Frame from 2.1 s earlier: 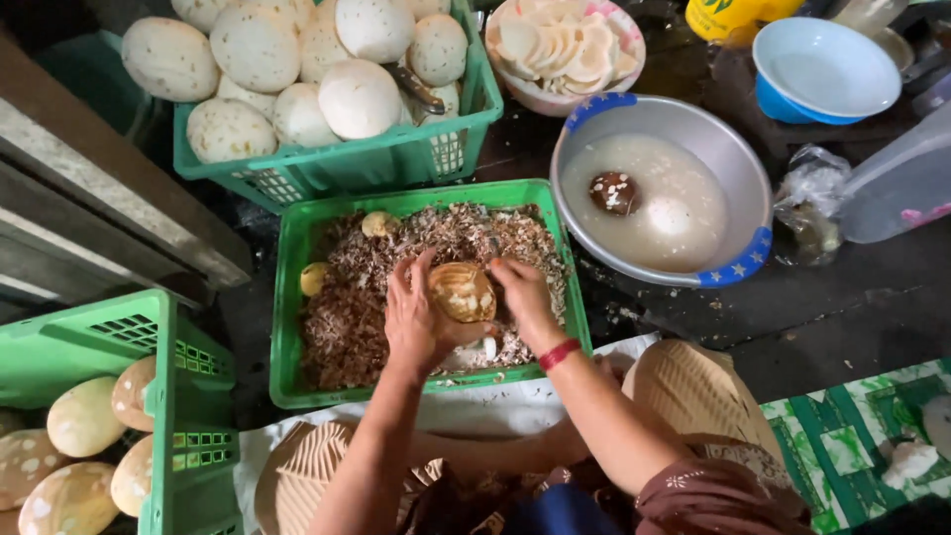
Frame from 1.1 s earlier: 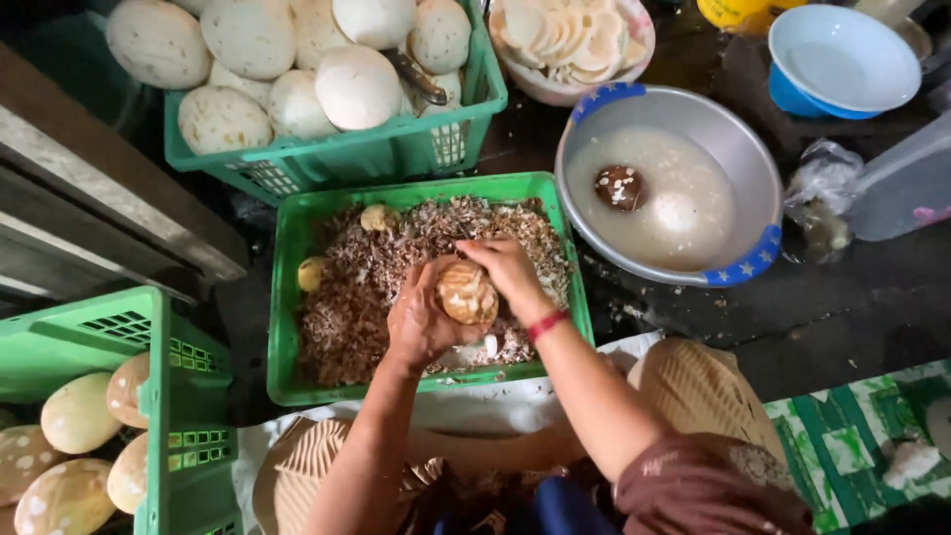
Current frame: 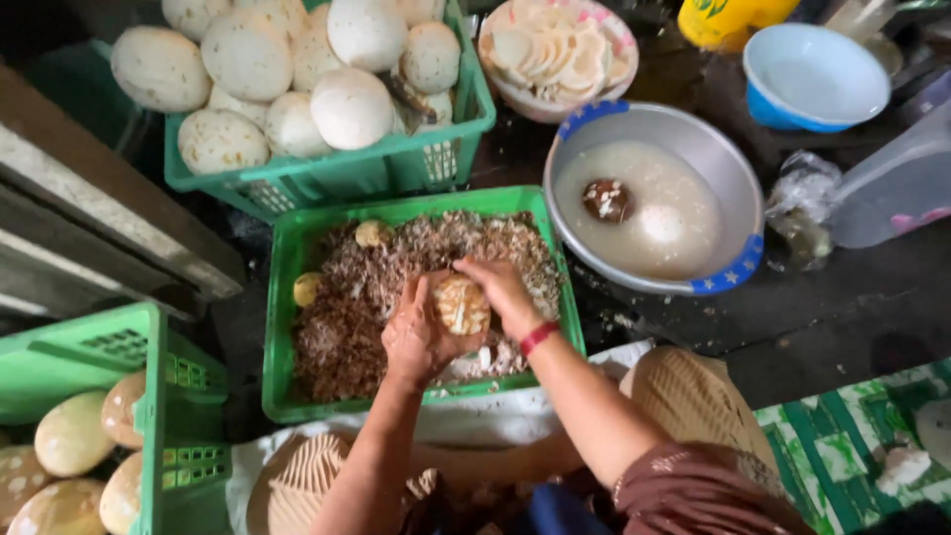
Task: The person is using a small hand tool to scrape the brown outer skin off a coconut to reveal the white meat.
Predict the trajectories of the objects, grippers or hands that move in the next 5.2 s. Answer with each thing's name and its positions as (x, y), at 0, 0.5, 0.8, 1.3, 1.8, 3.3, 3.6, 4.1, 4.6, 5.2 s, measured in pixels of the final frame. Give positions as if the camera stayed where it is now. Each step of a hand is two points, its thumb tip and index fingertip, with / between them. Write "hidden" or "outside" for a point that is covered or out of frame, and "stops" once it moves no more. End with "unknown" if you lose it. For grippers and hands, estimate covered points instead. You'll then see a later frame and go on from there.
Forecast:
partly scraped brown coconut: (461, 306) (449, 291) (456, 314) (452, 308) (452, 306) (456, 313) (451, 310) (451, 306) (438, 309) (453, 312)
black-handled peeler: (434, 282) (420, 286) (471, 259) (481, 272) (458, 259) (469, 262) (462, 259) (450, 273) (438, 287) (466, 261)
left hand: (487, 343)/(450, 276) (472, 335)/(440, 287) (488, 348)/(440, 280) (484, 340)/(430, 276) (486, 346)/(445, 270) (468, 370)/(450, 272) (467, 353)/(438, 276) (469, 350)/(438, 273) (469, 353)/(425, 281) (469, 353)/(444, 273)
right hand: (454, 264)/(453, 270) (433, 298)/(433, 283) (459, 257)/(457, 262) (476, 276)/(474, 284) (452, 262)/(454, 274) (468, 278)/(455, 275) (454, 272)/(444, 274) (439, 265)/(443, 276) (456, 311)/(458, 319) (461, 261)/(459, 266)

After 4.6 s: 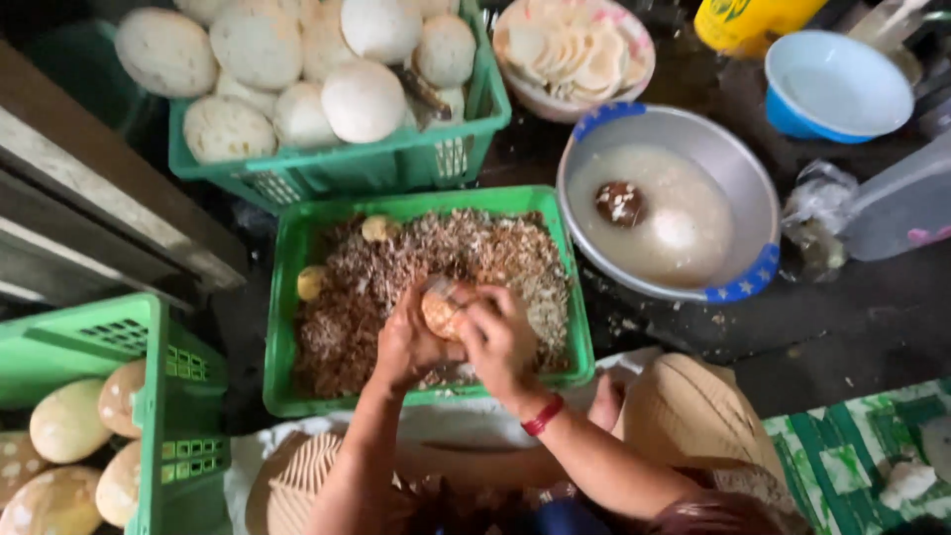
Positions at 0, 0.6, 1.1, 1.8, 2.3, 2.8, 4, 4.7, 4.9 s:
partly scraped brown coconut: (444, 311) (460, 314) (455, 313) (445, 307) (455, 301) (466, 305) (445, 310) (464, 308) (451, 297)
black-handled peeler: (446, 288) (474, 262) (464, 267) (415, 294) (420, 319) hidden (413, 297) stops
left hand: (475, 356)/(432, 281) (475, 357)/(453, 275) (485, 350)/(453, 273) (460, 307)/(447, 275) (473, 337)/(451, 271) (489, 351)/(450, 271) (473, 350)/(438, 284) (487, 358)/(452, 273) (475, 337)/(440, 277)
right hand: (463, 313)/(465, 321) (469, 262)/(466, 267) (466, 290)/(460, 287) (429, 309)/(428, 298) (445, 327)/(439, 310) (460, 260)/(454, 268) (435, 309)/(433, 293) (467, 266)/(461, 263) (437, 315)/(443, 310)

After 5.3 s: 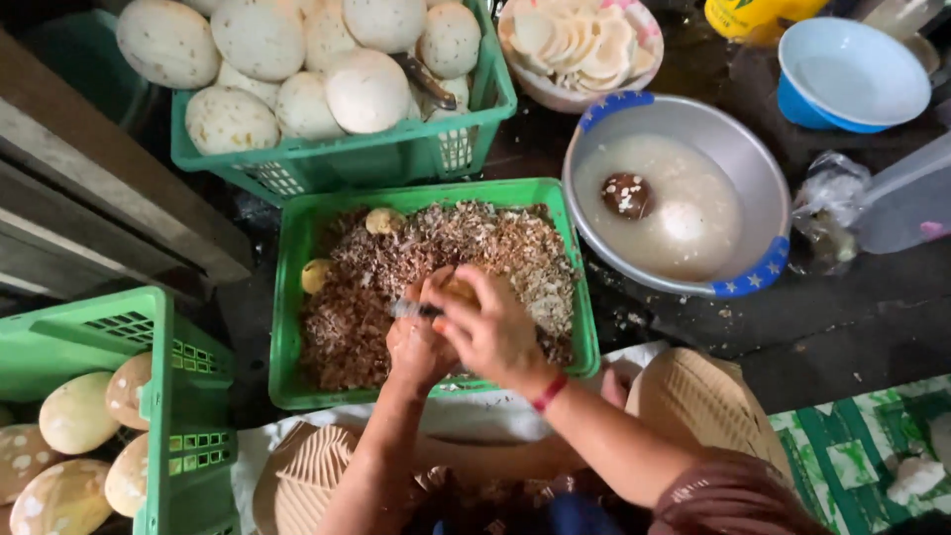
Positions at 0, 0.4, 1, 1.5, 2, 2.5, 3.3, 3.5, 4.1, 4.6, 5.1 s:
partly scraped brown coconut: (456, 299) (459, 308) (470, 305) (465, 305) (471, 305) (467, 314) (461, 309) (468, 316) (464, 313) (469, 318) (454, 310)
black-handled peeler: (418, 309) (471, 269) (455, 281) (442, 290) (483, 255) (492, 269) (458, 262) (462, 262) (473, 260) (482, 258) (430, 293)
left hand: (468, 333)/(438, 275) (490, 354)/(447, 274) (478, 349)/(452, 287) (488, 351)/(451, 274) (492, 350)/(455, 269) (482, 351)/(461, 293) (486, 356)/(447, 277) (491, 366)/(450, 273) (493, 363)/(452, 280) (491, 364)/(456, 281) (483, 341)/(455, 277)
right hand: (433, 318)/(427, 296) (467, 275)/(466, 280) (451, 261)/(455, 269) (460, 301)/(461, 308) (464, 264)/(458, 265) (485, 270)/(478, 273) (464, 293)/(467, 293) (470, 260)/(466, 261) (464, 275)/(469, 277) (473, 269)/(467, 273) (453, 314)/(457, 310)

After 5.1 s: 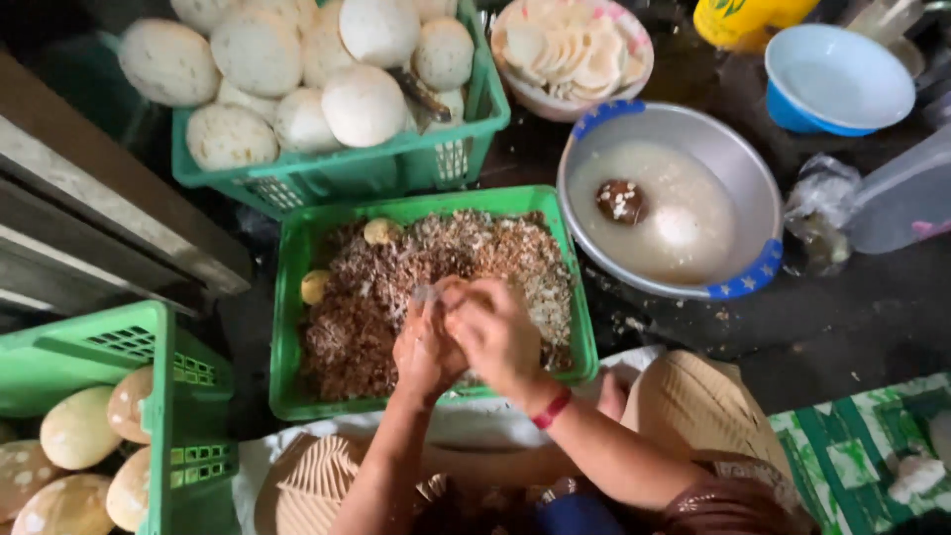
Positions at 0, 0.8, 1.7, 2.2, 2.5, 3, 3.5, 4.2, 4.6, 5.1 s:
partly scraped brown coconut: (452, 312) (470, 311) (468, 314) (454, 304) (468, 316) (470, 311) (468, 315) (471, 310) (470, 314) (469, 306)
black-handled peeler: (428, 296) hidden (482, 253) (422, 303) (486, 259) hidden hidden (479, 258) (477, 261) (527, 295)
left hand: (481, 342)/(452, 279) (478, 343)/(456, 274) (493, 360)/(446, 287) (471, 345)/(442, 300) (488, 347)/(451, 292) (489, 346)/(454, 277) (487, 358)/(461, 289) (491, 346)/(459, 277) (483, 354)/(459, 280) (497, 348)/(447, 282)
right hand: (451, 317)/(454, 313) (478, 269)/(473, 278) (481, 263)/(474, 264) (437, 315)/(439, 297) (484, 264)/(472, 264) (476, 263)/(470, 267) (467, 266)/(463, 273) (472, 262)/(481, 274) (472, 267)/(485, 259) (535, 305)/(533, 302)

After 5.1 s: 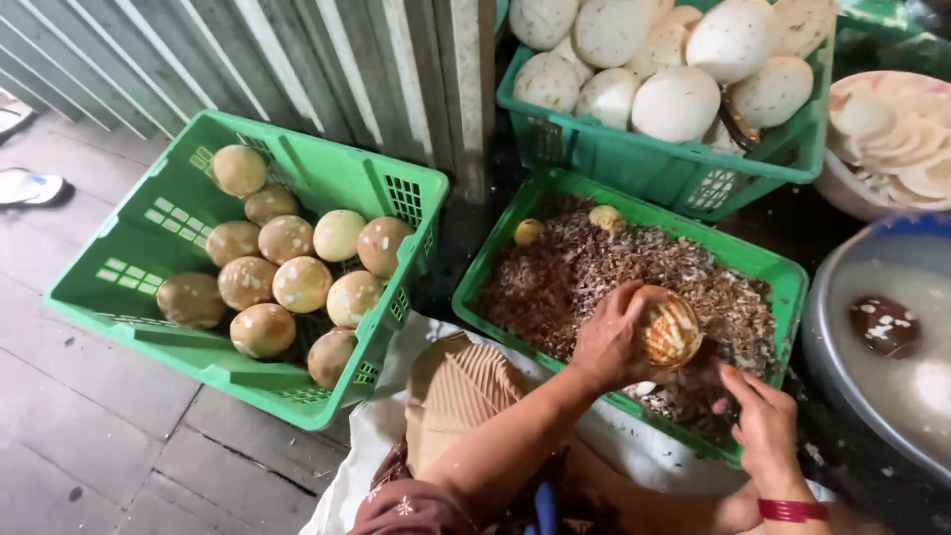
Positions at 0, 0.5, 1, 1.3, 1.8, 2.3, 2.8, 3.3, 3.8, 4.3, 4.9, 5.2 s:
partly scraped brown coconut: (667, 330) (669, 335) (659, 337) (664, 340) (644, 339) (649, 347) (644, 340) (656, 343) (660, 341) (652, 339) (660, 339) (656, 277)
black-handled peeler: (716, 357) (716, 315) (685, 318) (665, 320) (630, 324) (688, 304) (660, 301) (700, 364) (727, 374) (743, 374) (744, 364) (736, 369)
left hand: (672, 382)/(659, 298) (682, 387)/(671, 301) (682, 376)/(635, 303) (645, 382)/(631, 289) (650, 373)/(647, 296) (647, 404)/(647, 306) (657, 390)/(647, 308) (666, 394)/(646, 307) (669, 393)/(643, 302) (657, 399)/(632, 304) (665, 387)/(655, 306) (675, 303)/(640, 246)
right hand: (720, 371)/(717, 367) (709, 327)/(702, 322) (722, 325)/(705, 307) (698, 338)/(702, 324) (652, 353)/(649, 350) (687, 310)/(675, 301) (659, 329)/(656, 332) (709, 371)/(710, 366) (725, 387)/(719, 382) (738, 388)/(736, 382) (749, 380)/(759, 365) (737, 381)/(752, 364)

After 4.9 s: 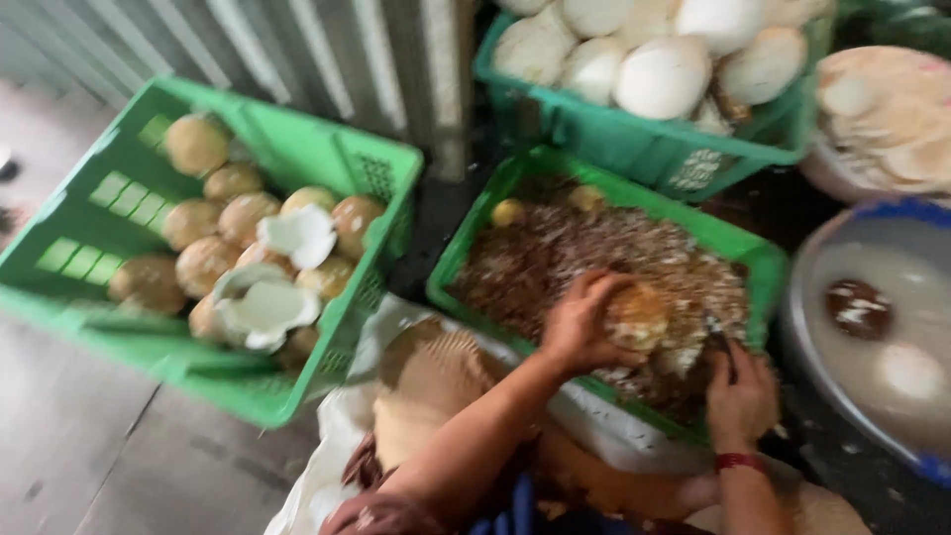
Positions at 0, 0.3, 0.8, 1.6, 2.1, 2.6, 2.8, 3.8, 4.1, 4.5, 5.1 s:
partly scraped brown coconut: (636, 317) (632, 254) (593, 170) (276, 169) (258, 173) stops
broken coconut meat piece: (270, 309) (270, 309) (270, 309) (270, 309) (276, 305) (254, 287) (247, 266) (306, 239) stops
large curved coconut meat piece: (245, 290) (245, 290) (245, 290) (245, 290) (245, 290) (245, 290) (245, 290) (245, 290) (260, 297) (206, 282) (270, 302)
left hand: (638, 364)/(632, 283) (651, 281)/(619, 221) (615, 183)/(570, 138) (274, 191)/(194, 151) (302, 342)/(265, 298) (254, 301)/(283, 289) (195, 288)/(206, 288) (243, 283)/(199, 275) (229, 304)/(220, 299) (224, 278)/(205, 274) (247, 244)/(225, 243)

